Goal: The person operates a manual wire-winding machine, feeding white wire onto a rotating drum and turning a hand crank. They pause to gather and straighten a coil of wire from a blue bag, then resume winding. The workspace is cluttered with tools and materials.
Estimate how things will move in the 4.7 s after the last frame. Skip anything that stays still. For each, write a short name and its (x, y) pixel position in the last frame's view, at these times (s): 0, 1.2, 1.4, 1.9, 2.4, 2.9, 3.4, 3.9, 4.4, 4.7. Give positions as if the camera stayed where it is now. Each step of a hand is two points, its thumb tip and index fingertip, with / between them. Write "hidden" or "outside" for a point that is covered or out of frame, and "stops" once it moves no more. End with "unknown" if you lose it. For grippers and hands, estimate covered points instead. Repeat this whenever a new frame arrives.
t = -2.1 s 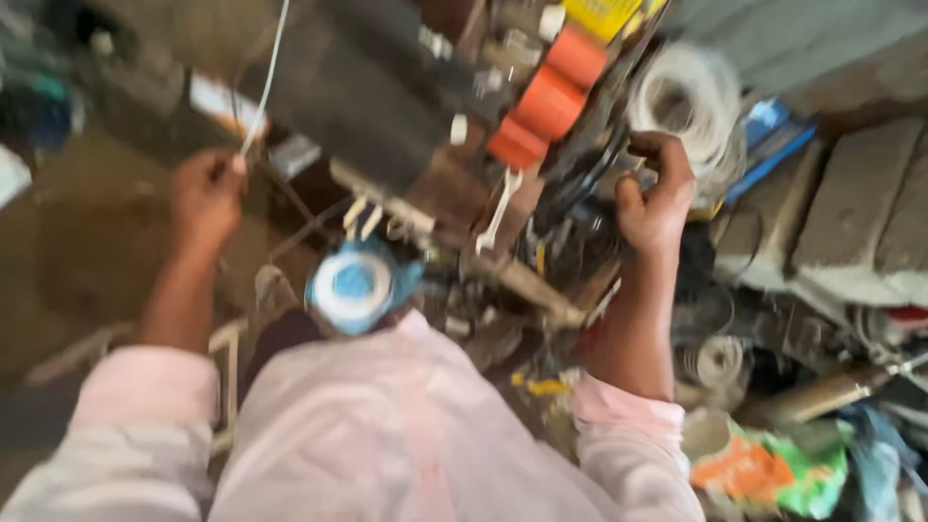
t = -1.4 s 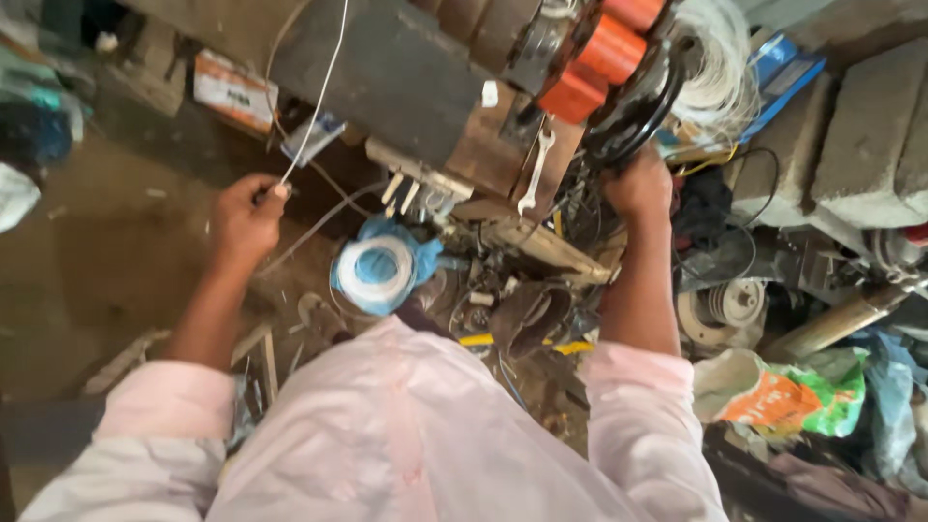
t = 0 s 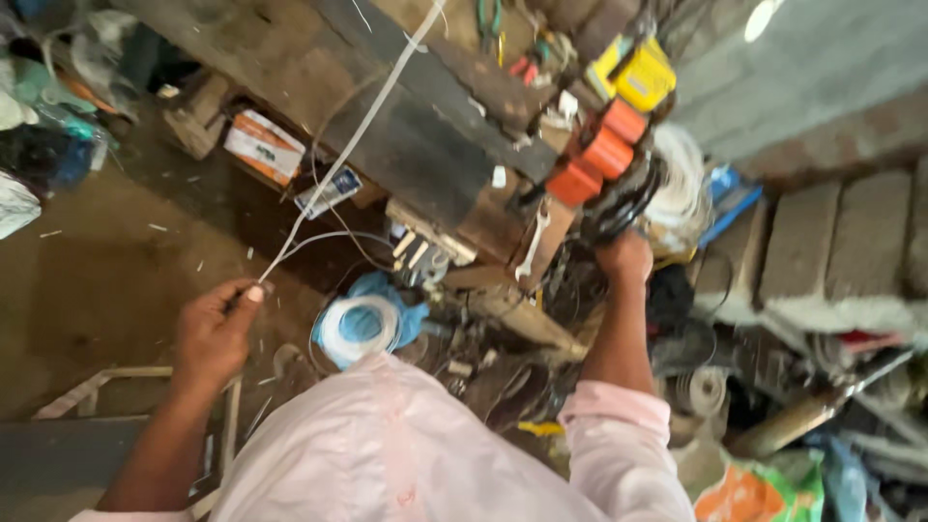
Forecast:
white wire: (355, 138) (380, 102) (374, 108) (390, 74) (403, 68) (389, 62) (386, 43) (408, 36) stops
brown stepped winding drum: (486, 80) (521, 70) (544, 30) (547, 27) (547, 18) (544, 44) (538, 40) (528, 42) (532, 47) (548, 29)
left hand: (258, 292)/(261, 288) (292, 253)/(299, 249) (293, 249)/(298, 246) (309, 219)/(311, 217) (329, 197)/(330, 195) (323, 169)/(325, 167) (326, 146)/(329, 145) (339, 144)/(339, 143) (344, 151)/(347, 151) (339, 154)/(342, 155)
right hand: (596, 236)/(612, 235) (636, 212)/(649, 202) (646, 201)/(658, 196) (645, 174)/(658, 175) (610, 182)/(628, 174) (593, 224)/(611, 220) (617, 225)/(630, 226) (633, 210)/(641, 202) (645, 178)/(658, 177) (639, 174)/(650, 172)

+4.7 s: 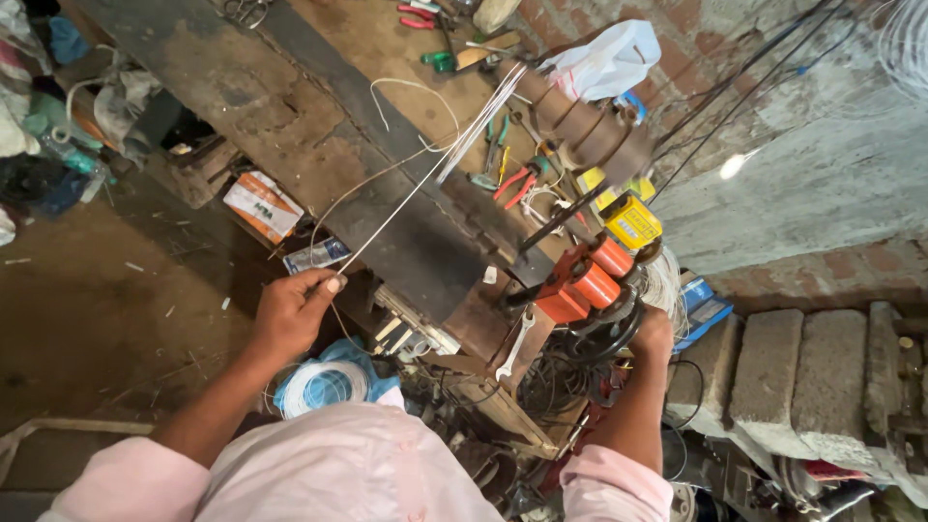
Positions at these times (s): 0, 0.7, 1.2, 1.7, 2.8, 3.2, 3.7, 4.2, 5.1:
white wire: (420, 184) (410, 193) (407, 197) (408, 189) (409, 187) (405, 185) (415, 175) stops
brown stepped winding drum: (548, 167) (544, 165) (529, 187) (549, 169) (512, 193) (519, 187) (531, 171) (530, 172) (536, 178)
left hand: (336, 283)/(339, 280) (330, 291)/(330, 285) (323, 295)/(324, 289) (338, 275)/(338, 268) (345, 269)/(343, 263) (345, 266)/(345, 260) (352, 254)/(351, 249) stops
right hand: (621, 311)/(631, 308) (577, 335)/(588, 318) (591, 357)/(604, 354) (622, 329)/(635, 326) (590, 329)/(599, 333) (572, 355)/(589, 362) (604, 352)/(616, 349) (619, 326)/(633, 327) (609, 310)/(616, 316)

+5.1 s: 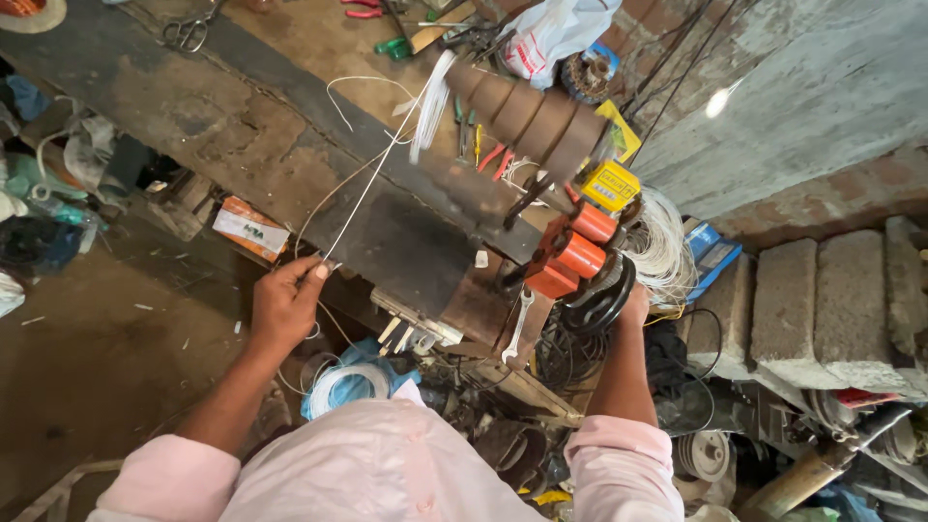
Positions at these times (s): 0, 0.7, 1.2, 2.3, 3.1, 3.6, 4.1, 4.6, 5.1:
brown stepped winding drum: (510, 152) (491, 167) (496, 152) (493, 152) (503, 146) (493, 154) (496, 159) (498, 160) (503, 144)
left hand: (325, 269)/(324, 263) (322, 271)/(321, 266) (324, 270)/(323, 265) (320, 281)/(319, 275) (315, 291)/(313, 283) (314, 290)/(314, 283) (320, 284)/(318, 278) stops
right hand: (605, 275)/(614, 279) (576, 327)/(594, 328) (597, 326)/(611, 321) (613, 270)/(624, 269) (577, 309)/(595, 306) (591, 333)/(601, 327) (606, 317)/(619, 305) (620, 281)/(632, 282) (613, 273)/(626, 269)

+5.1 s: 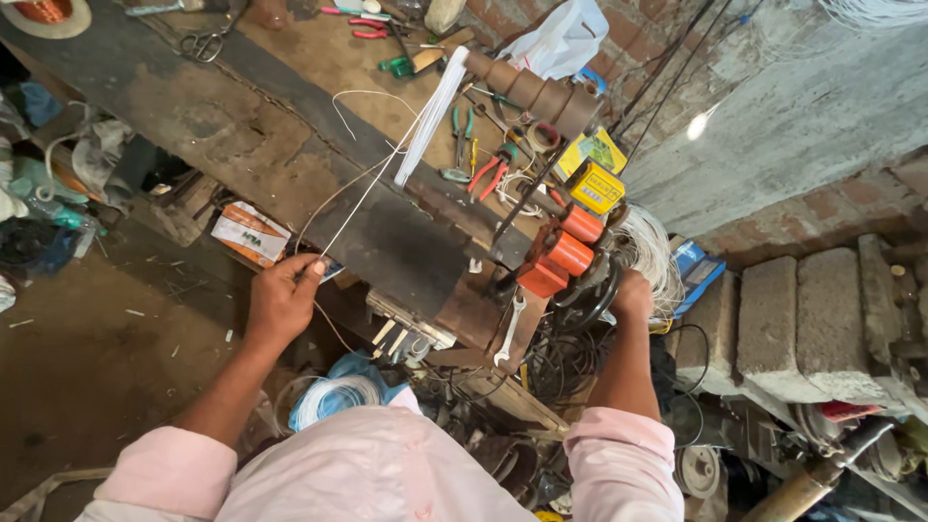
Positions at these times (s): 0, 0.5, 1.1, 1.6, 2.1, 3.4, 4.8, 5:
brown stepped winding drum: (497, 152) (498, 153) (482, 170) (481, 172) (479, 177) (476, 178) (484, 172) (497, 155)
right hand: (601, 274)/(613, 272) (585, 283)/(596, 282) (566, 318)/(590, 316) (582, 326)/(591, 317) (607, 307)/(615, 297) (582, 293)/(592, 298) (610, 301)/(620, 292) (612, 287)/(622, 281)

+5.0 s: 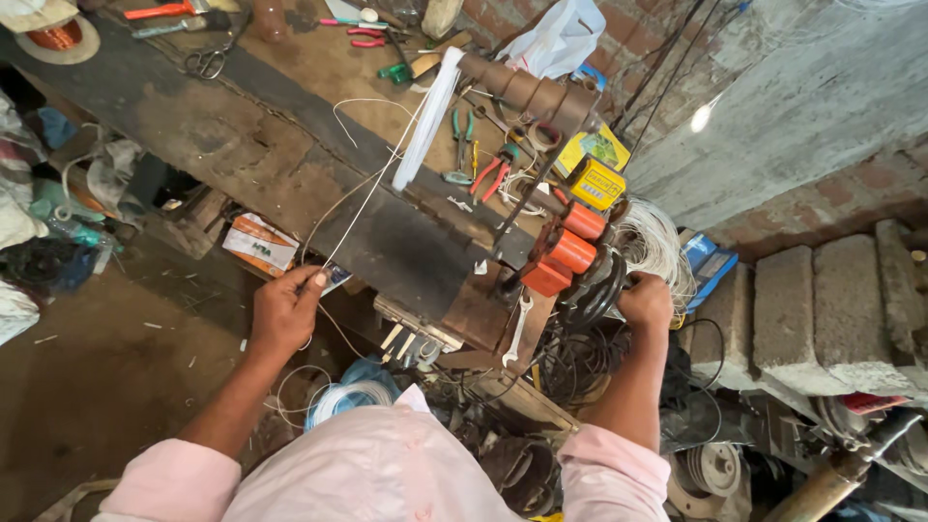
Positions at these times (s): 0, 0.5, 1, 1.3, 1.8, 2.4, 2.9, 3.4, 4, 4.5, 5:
white wire: (381, 174) (377, 179) (382, 173) (371, 174) (382, 179) (379, 186) (379, 193) (379, 194) (380, 190) stops
brown stepped winding drum: (497, 157) (492, 156) (491, 158) (488, 155) (489, 162) (478, 180) (476, 175) (479, 168) (473, 174) stops
left hand: (322, 277)/(322, 273) (320, 279)/(318, 274) (311, 293)/(308, 285) (307, 294)/(306, 288) (320, 286)/(320, 280) (323, 278)/(319, 272) (329, 274)/(328, 270) (324, 280)/(320, 275) (327, 284)/(325, 278) (318, 286)/(315, 278) (322, 279)/(320, 273)
right hand: (619, 285)/(629, 278) (605, 268)/(617, 269) (596, 287)/(606, 290) (580, 308)/(591, 308) (583, 326)/(596, 320) (612, 305)/(619, 297) (609, 276)/(624, 275) (602, 272)/(613, 274) (584, 300)/(596, 302) (570, 317)/(598, 318) (591, 323)/(600, 316)

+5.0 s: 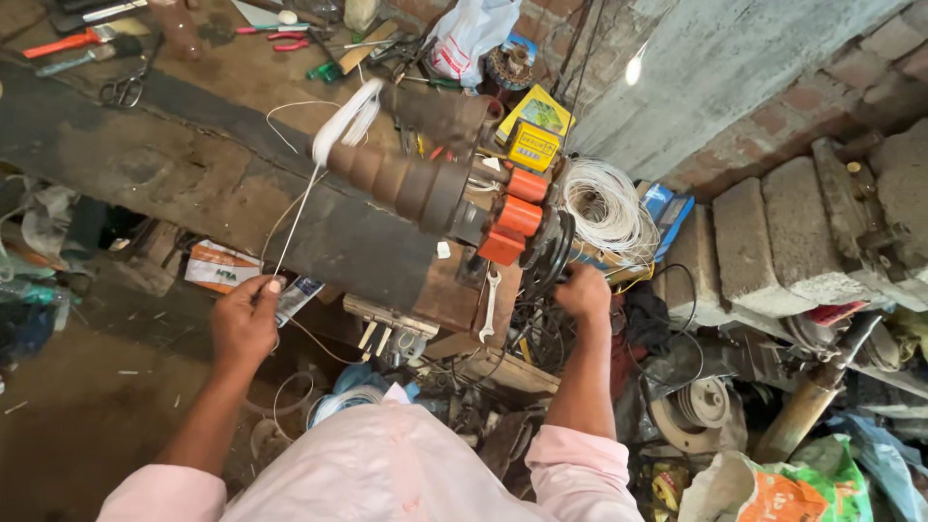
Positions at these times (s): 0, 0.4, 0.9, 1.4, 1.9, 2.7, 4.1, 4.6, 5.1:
white wire: (312, 181) (324, 155) (315, 163) (321, 154) (351, 141) (361, 161) (330, 188) stops
brown stepped winding drum: (418, 160) (421, 142) (406, 161) (402, 157) (411, 168) (427, 170) (436, 136) (437, 153) (442, 134)
left hand: (276, 281)/(274, 276) (282, 258)/(281, 254) (291, 249)/(290, 244) (301, 236)/(303, 231) (324, 209)/(333, 204) (319, 273)/(323, 271) (284, 308)/(288, 303) (293, 294)/(296, 290) (298, 280)/(302, 278)
right hand: (555, 280)/(564, 273) (566, 266)/(573, 254) (569, 250)/(576, 245) (571, 252)/(576, 242) (566, 246)/(579, 240) (565, 232)/(580, 229) (537, 274)/(556, 270) (555, 277)/(566, 269) (579, 241)/(585, 231)

